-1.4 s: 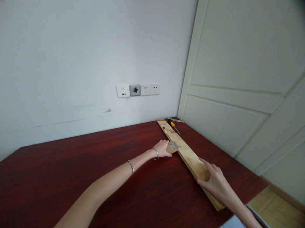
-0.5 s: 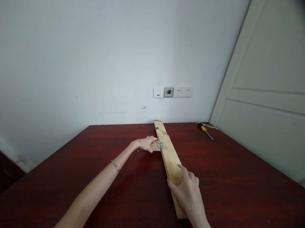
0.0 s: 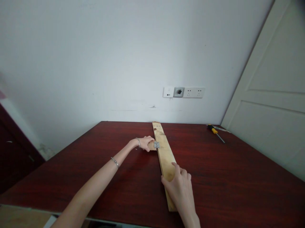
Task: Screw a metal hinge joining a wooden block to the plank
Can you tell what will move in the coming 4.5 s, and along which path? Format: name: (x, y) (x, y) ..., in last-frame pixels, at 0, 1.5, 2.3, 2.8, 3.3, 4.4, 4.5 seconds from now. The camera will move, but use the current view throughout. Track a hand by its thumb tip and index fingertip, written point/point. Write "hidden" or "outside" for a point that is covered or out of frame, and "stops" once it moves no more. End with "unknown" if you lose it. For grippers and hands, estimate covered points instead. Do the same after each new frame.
yellow and black screwdriver: (215, 132) (215, 132) hidden hidden hidden (167, 124) (166, 125)

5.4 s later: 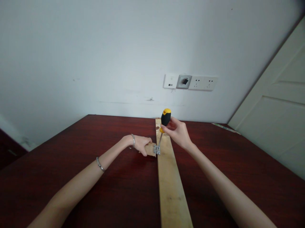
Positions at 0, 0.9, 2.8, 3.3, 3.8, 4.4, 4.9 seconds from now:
right hand: (162, 126)/(163, 124) (160, 122)/(162, 110) (164, 120)/(160, 109) (161, 120)/(159, 111) (160, 121)/(159, 113) (161, 120)/(159, 112) (159, 122)/(157, 112)

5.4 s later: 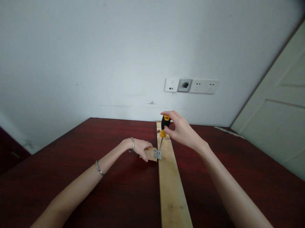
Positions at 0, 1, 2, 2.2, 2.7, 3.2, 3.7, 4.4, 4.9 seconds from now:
left hand: (147, 163)/(151, 152) (147, 163)/(152, 152) (148, 153)/(144, 150) stops

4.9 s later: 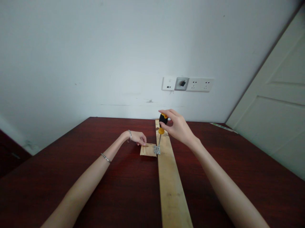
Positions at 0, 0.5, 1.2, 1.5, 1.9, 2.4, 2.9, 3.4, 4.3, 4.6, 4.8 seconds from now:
yellow and black screwdriver: (162, 128) (162, 129) (162, 129) (163, 128) (162, 128) (161, 128) (163, 125) (174, 124) stops
left hand: (146, 147)/(144, 146) (147, 148)/(144, 146) (147, 148)/(144, 146) (147, 148)/(144, 146) (146, 148)/(144, 146) (147, 148)/(144, 146) (147, 146)/(145, 145) (157, 148)/(158, 147) stops
right hand: (162, 123)/(158, 113) (161, 123)/(157, 113) (160, 124)/(157, 112) (160, 122)/(159, 110) (160, 123)/(158, 113) (160, 122)/(158, 112) (164, 119)/(164, 107) (173, 115)/(173, 104) (173, 116)/(173, 106) stops

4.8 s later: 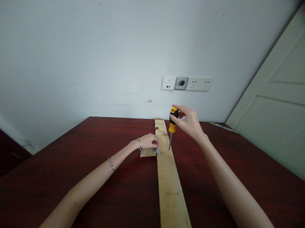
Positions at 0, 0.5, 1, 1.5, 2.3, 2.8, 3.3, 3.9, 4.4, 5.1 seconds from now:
yellow and black screwdriver: (173, 125) (167, 125) (165, 127) (164, 128) (164, 129) (163, 129) (164, 128) (174, 122) (176, 121) (179, 116)
metal screw: (158, 147) (158, 147) (158, 147) (158, 148) (158, 147) (158, 144) (142, 134) (95, 144) stops
left hand: (158, 147)/(158, 147) (157, 147)/(158, 147) (157, 148)/(158, 147) (156, 147)/(158, 147) (157, 147)/(158, 147) (158, 144)/(158, 143) (141, 133)/(141, 133) (96, 142)/(97, 142) (98, 145)/(99, 145) (132, 130)/(134, 126)
right hand: (172, 116)/(171, 106) (167, 118)/(168, 109) (165, 120)/(165, 111) (164, 121)/(164, 113) (163, 122)/(163, 114) (163, 123)/(162, 114) (164, 122)/(164, 112) (175, 115)/(177, 105) (178, 113)/(181, 104) (182, 108)/(189, 91)

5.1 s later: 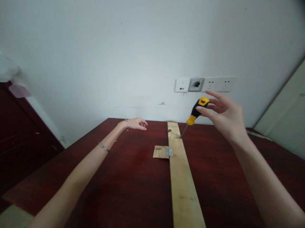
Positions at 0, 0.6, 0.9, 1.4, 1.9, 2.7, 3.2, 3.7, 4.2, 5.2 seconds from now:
yellow and black screwdriver: (193, 117) (184, 125) (177, 126) (174, 129) (174, 129) (176, 130) (175, 131) stops
left hand: (145, 131)/(147, 127) (163, 161)/(167, 146) (164, 162)/(166, 147) stops
right hand: (197, 108)/(204, 91) (186, 115)/(188, 103) (177, 119)/(180, 107) (174, 123)/(175, 110) (174, 123)/(176, 112) (177, 123)/(178, 114) (176, 124)/(177, 115) (175, 124)/(176, 116) (174, 125)/(175, 115) (174, 126)/(172, 113)

